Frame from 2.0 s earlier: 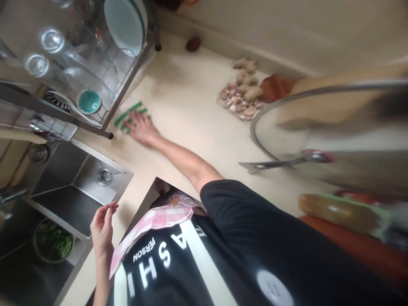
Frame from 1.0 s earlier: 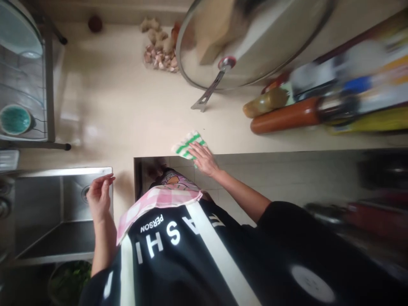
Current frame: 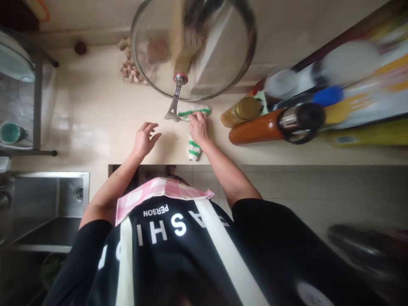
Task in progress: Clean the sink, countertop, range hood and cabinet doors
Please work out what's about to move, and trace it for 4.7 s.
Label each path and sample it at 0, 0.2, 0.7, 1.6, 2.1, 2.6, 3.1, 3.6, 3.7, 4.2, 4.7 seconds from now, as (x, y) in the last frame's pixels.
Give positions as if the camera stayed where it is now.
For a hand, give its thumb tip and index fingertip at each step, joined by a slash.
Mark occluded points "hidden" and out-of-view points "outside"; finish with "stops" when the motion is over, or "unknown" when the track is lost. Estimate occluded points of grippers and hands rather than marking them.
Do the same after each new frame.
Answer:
green and white striped cloth: (194, 129) (190, 126) (204, 129) (192, 132) (179, 108) (159, 124) (199, 115) (214, 110) (209, 114) (198, 134) (207, 145)
glass pot lid with metal handle: (193, 46) (193, 46) (192, 45) (133, 15) (58, 27) (54, 33) (117, 18) (161, 7) (168, 14) (176, 19) (166, 36)
left hand: (160, 134)/(159, 126) (177, 112)/(168, 100) (182, 95)/(180, 99) (139, 67)/(140, 78) (94, 95)/(97, 100) (92, 105)/(97, 110) (135, 91)/(136, 96) (163, 79)/(162, 84) (166, 80)/(166, 83) (173, 72)/(170, 77) (165, 76)/(164, 83)
right hand: (189, 121)/(186, 116) (179, 117)/(176, 109) (195, 123)/(191, 116) (194, 118)/(186, 111) (176, 99)/(171, 91) (154, 122)/(147, 122) (193, 110)/(194, 104) (205, 106)/(212, 98) (202, 106)/(210, 99) (206, 124)/(194, 119) (204, 148)/(205, 138)

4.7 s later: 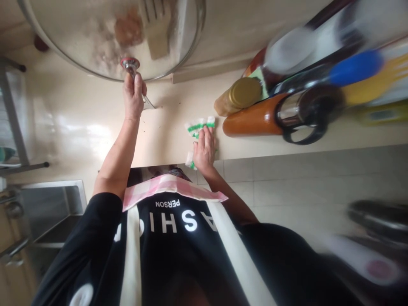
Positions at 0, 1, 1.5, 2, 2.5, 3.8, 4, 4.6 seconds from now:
green and white striped cloth: (200, 138) (195, 137) (149, 133) (172, 146) (173, 140) (106, 144) (99, 185) (113, 191)
glass pot lid with metal handle: (115, 21) (128, 53) (128, 53) (128, 53) (128, 53) (128, 53) (128, 53) hidden
left hand: (135, 69)/(139, 75) (127, 82)/(129, 94) (114, 150)/(123, 156) (117, 177)/(129, 179) (132, 177)/(136, 175) (100, 226)/(111, 218) (102, 223)/(112, 215) (134, 234)/(136, 229)
right hand: (196, 142)/(197, 130) (192, 139)/(191, 127) (148, 137)/(141, 130) (177, 143)/(171, 131) (170, 148)/(168, 136) (107, 145)/(105, 141) (104, 186)/(101, 187) (125, 195)/(119, 195)

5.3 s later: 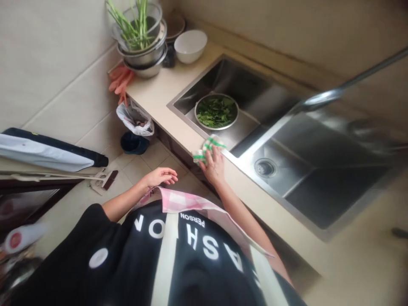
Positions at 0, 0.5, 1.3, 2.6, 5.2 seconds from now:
green and white striped cloth: (208, 149) (187, 109) (149, 101) (213, 74) (213, 64)
white bowl: (191, 46) (191, 46) (191, 46) (193, 48) (203, 29)
left hand: (176, 178)/(174, 176) (126, 152)/(130, 153) (116, 148)/(121, 154) (190, 63)/(184, 58) (178, 80)/(174, 83)
right hand: (200, 161)/(202, 154) (193, 110)/(197, 105) (140, 104)/(141, 96) (207, 72)/(210, 66) (212, 61)/(211, 67)

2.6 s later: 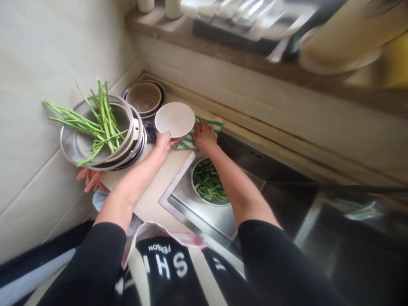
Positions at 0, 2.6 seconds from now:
green and white striped cloth: (201, 133) (211, 168)
white bowl: (175, 121) (187, 119)
left hand: (175, 134)/(166, 124) (166, 167)/(160, 164)
right hand: (194, 133)/(196, 124) (211, 168)/(207, 164)

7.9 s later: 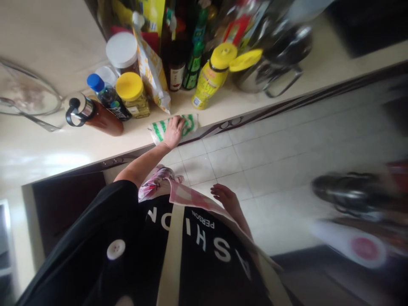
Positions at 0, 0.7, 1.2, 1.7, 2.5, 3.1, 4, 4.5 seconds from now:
green and white striped cloth: (173, 128) (177, 132) (250, 99) (227, 105) (227, 105) (196, 96) (189, 129) (184, 131)
yellow flip-top seasoning bottle: (213, 76) (213, 76) (213, 76) (205, 77) (202, 82) (168, 81) (184, 81) (184, 81)
left hand: (179, 125)/(184, 118) (187, 130)/(195, 126) (211, 103)/(184, 72) (214, 87)/(194, 69) (210, 90)/(195, 75) (180, 91)/(156, 79) (148, 175)/(142, 174) (146, 162)/(147, 160)
right hand: (214, 191)/(214, 187) (214, 153)/(212, 153) (232, 114)/(234, 106) (216, 72)/(206, 46) (206, 66)/(200, 62) (199, 109)/(194, 101) (186, 146)/(178, 135) (184, 140)/(175, 140)

